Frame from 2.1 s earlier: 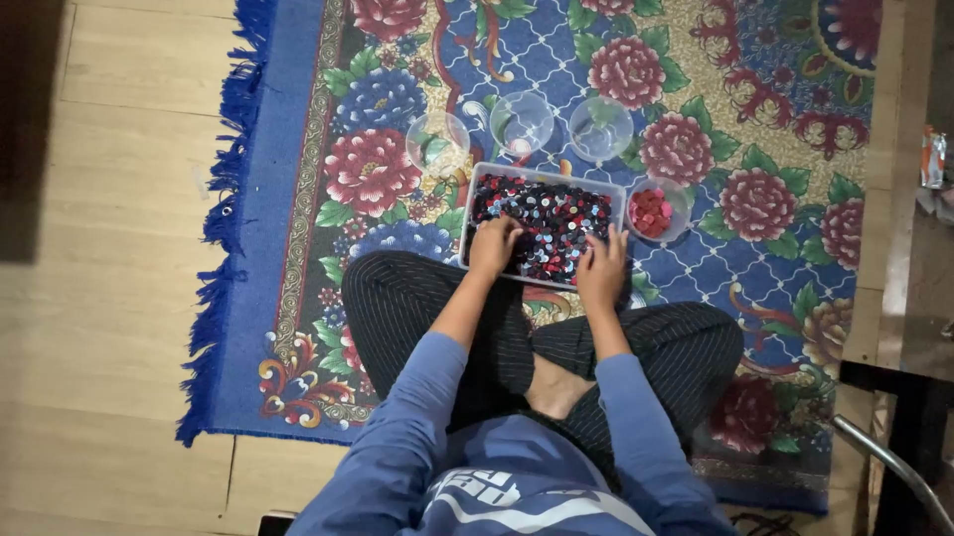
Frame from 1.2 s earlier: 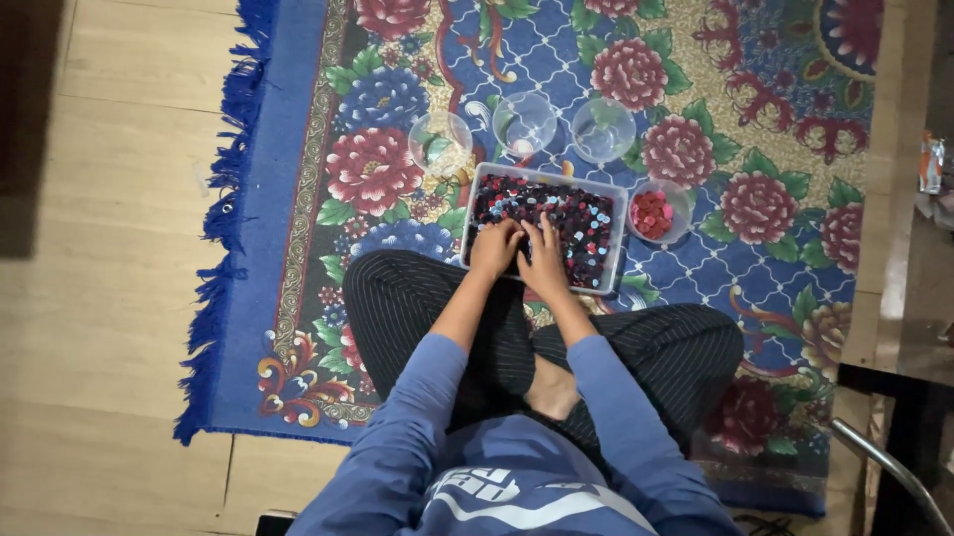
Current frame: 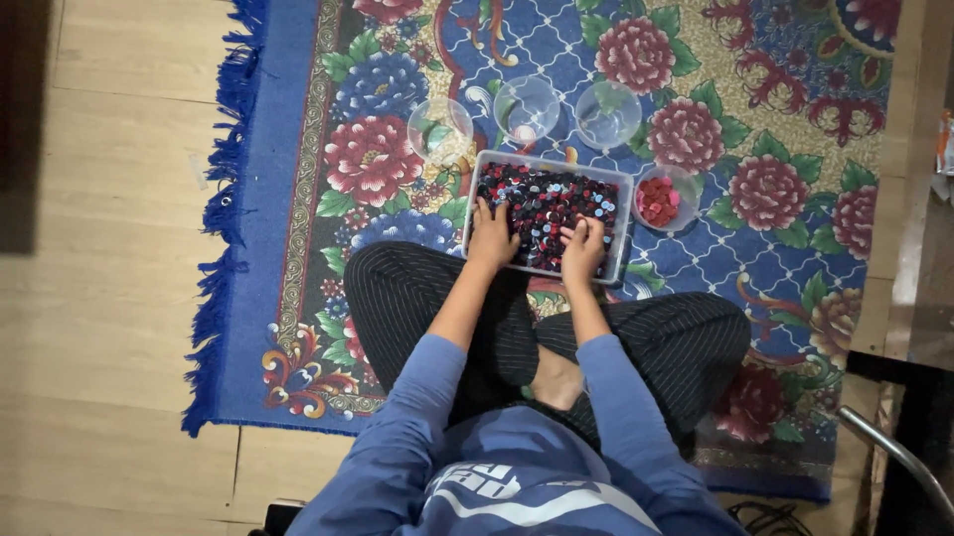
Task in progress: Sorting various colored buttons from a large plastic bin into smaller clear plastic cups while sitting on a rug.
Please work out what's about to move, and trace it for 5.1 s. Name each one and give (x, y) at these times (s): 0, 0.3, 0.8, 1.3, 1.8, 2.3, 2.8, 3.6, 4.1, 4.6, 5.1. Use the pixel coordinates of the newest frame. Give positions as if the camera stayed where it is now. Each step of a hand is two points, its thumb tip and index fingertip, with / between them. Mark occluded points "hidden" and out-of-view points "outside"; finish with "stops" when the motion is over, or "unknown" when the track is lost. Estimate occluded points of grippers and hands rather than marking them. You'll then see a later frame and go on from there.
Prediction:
left hand: (517, 238)/(503, 205) (520, 240)/(499, 207) (517, 240)/(500, 211) (516, 245)/(501, 213) (524, 262)/(499, 214) (528, 243)/(506, 211) (518, 206)/(499, 178) (503, 223)/(503, 204) (513, 239)/(511, 219) (529, 244)/(531, 236) (514, 232)/(496, 202)
right hand: (585, 223)/(582, 215) (603, 213)/(602, 210) (634, 208)/(669, 187) (571, 236)/(595, 213) (548, 259)/(583, 226) (542, 225)/(566, 219) (583, 211)/(590, 190) (591, 238)/(589, 218) (584, 234)/(578, 219) (565, 236)/(558, 219) (570, 243)/(578, 224)

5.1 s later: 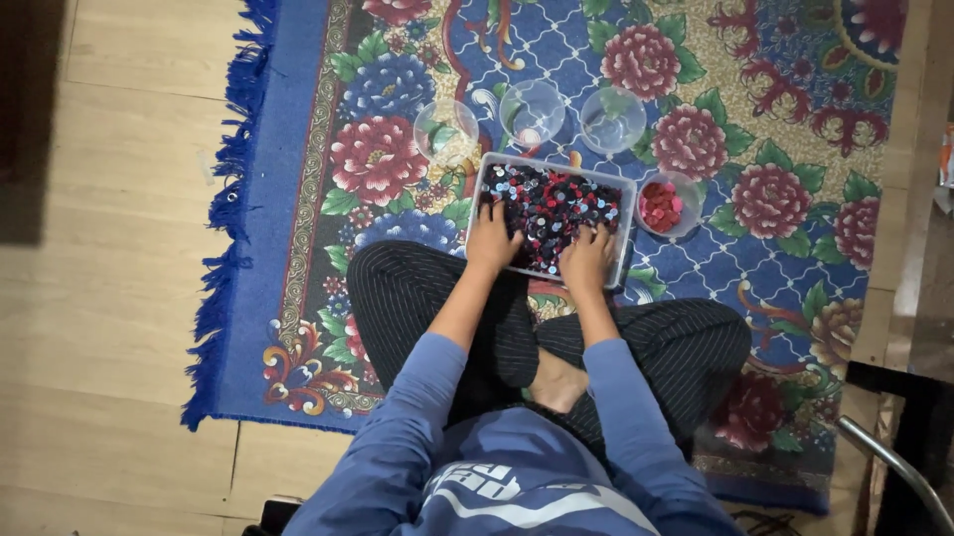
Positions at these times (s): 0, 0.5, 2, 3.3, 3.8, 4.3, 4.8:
left hand: (518, 234)/(501, 205) (524, 258)/(502, 217) (511, 204)/(512, 191) (517, 243)/(517, 237) (526, 258)/(535, 253) (489, 233)/(494, 224) (514, 251)/(510, 237)
right hand: (573, 247)/(582, 228) (563, 256)/(579, 239) (594, 235)/(593, 221) (586, 239)/(588, 224) (548, 246)/(545, 228) (550, 250)/(542, 240) (526, 248)/(520, 238)

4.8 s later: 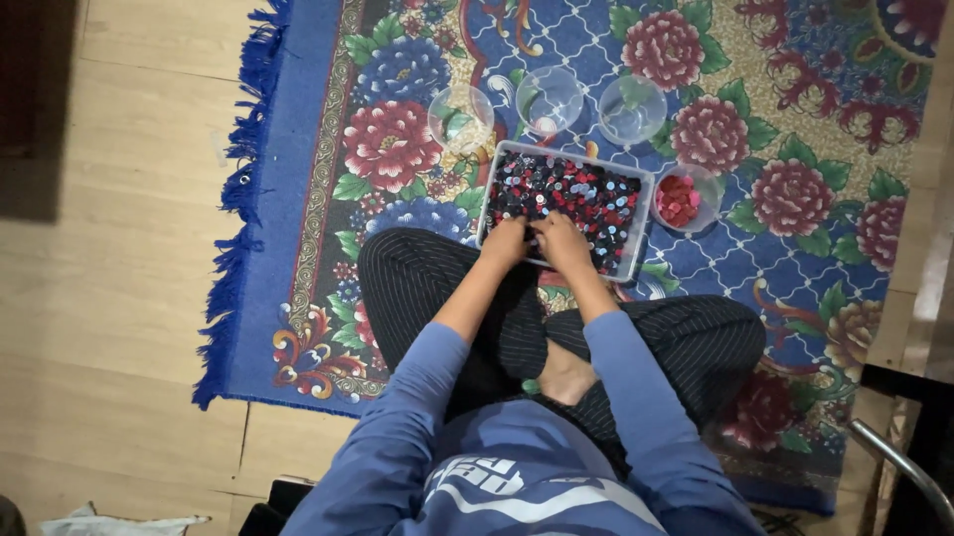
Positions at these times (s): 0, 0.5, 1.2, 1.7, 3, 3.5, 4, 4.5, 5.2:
left hand: (527, 242)/(523, 227) (545, 243)/(548, 237) (514, 226)/(511, 193) (518, 227)/(520, 202) (531, 236)/(531, 231) (519, 223)/(516, 192) (519, 228)/(518, 197) (525, 240)/(525, 213) (528, 242)/(529, 224)
right hand: (540, 239)/(534, 229) (562, 237)/(564, 230) (600, 220)/(597, 213) (624, 218)/(627, 209) (593, 230)/(599, 218) (568, 225)/(565, 226) (547, 234)/(544, 229) (591, 229)/(593, 224) (668, 201)/(671, 195)

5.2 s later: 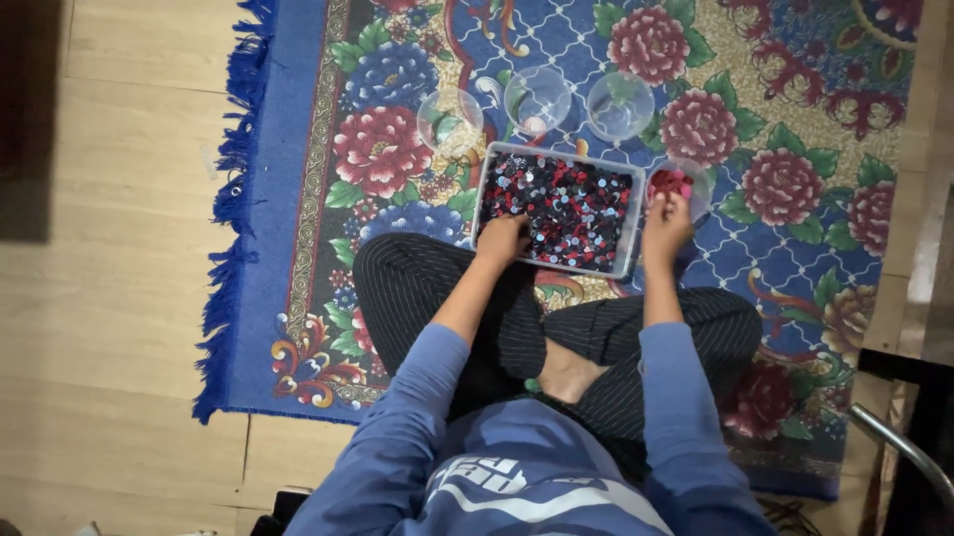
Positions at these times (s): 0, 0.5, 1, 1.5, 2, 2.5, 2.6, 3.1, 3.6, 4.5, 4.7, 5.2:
left hand: (526, 243)/(526, 226) (525, 235)/(523, 221) (508, 215)/(511, 196) (536, 251)/(511, 205) (539, 251)/(519, 212) (534, 205)/(523, 181) (529, 201)/(524, 180) (499, 198)/(509, 183) (521, 230)/(514, 205) (536, 230)/(545, 221) (522, 219)/(533, 203) (529, 219)/(533, 212)
right hand: (663, 196)/(666, 191) (621, 214)/(620, 195) (589, 243)/(589, 219) (576, 255)/(587, 230) (538, 237)/(570, 225) (580, 200)/(589, 192) (583, 199)/(593, 187) (604, 225)/(604, 208) (604, 228)/(603, 212) (584, 206)/(599, 175) (558, 211)/(562, 178) (545, 244)/(535, 219)

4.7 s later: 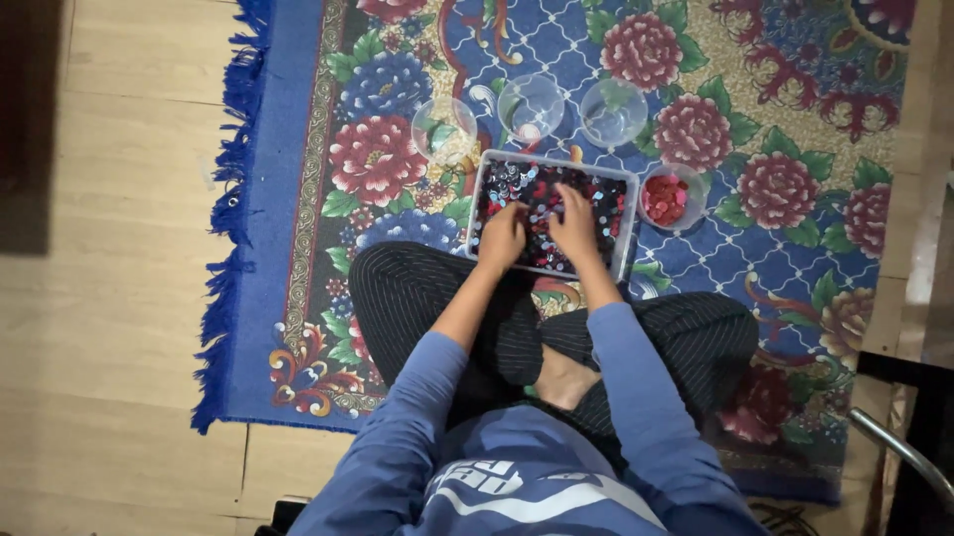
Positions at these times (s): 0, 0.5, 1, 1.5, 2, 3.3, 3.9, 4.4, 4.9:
left hand: (517, 225)/(527, 210) (524, 225)/(528, 219) (508, 239)/(515, 225) (510, 213)/(516, 192) (509, 207)/(504, 177) (508, 189)/(498, 162) (525, 183)/(522, 169) (540, 201)/(529, 188) (522, 238)/(524, 230)
right hand: (553, 216)/(555, 184) (541, 250)/(530, 225) (580, 234)/(584, 217) (588, 227)/(601, 203) (572, 233)/(605, 201) (588, 220)/(594, 195) (574, 209)/(577, 180) (548, 228)/(537, 194) (558, 255)/(544, 242)

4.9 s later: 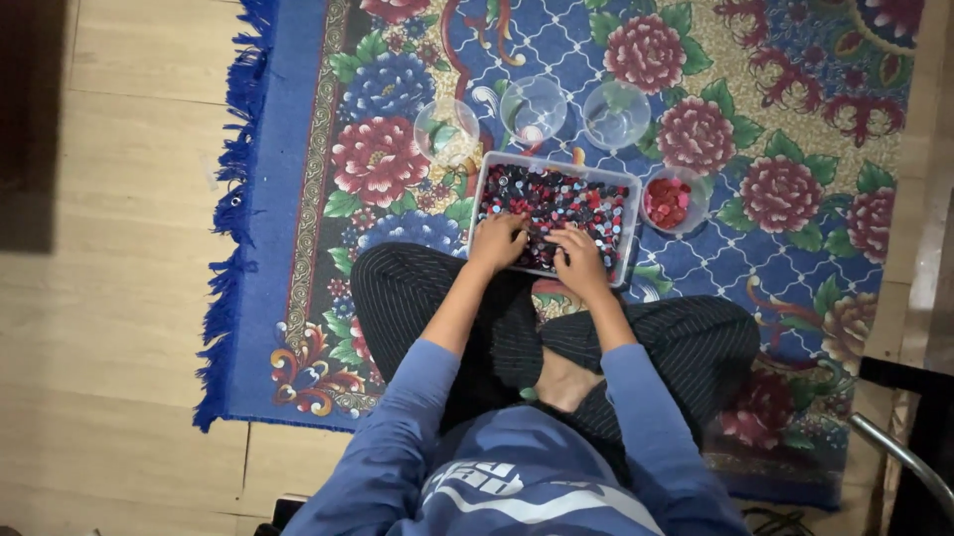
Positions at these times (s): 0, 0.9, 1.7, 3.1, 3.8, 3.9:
left hand: (524, 234)/(526, 226) (527, 212)/(519, 195) (530, 220)/(526, 196) (529, 230)/(533, 221) (526, 236)/(521, 226) (526, 234)/(522, 227)
right hand: (559, 251)/(546, 238) (586, 215)/(590, 209) (550, 220)/(554, 201) (571, 245)/(572, 233) (580, 238)/(576, 228) (580, 240)/(576, 229)

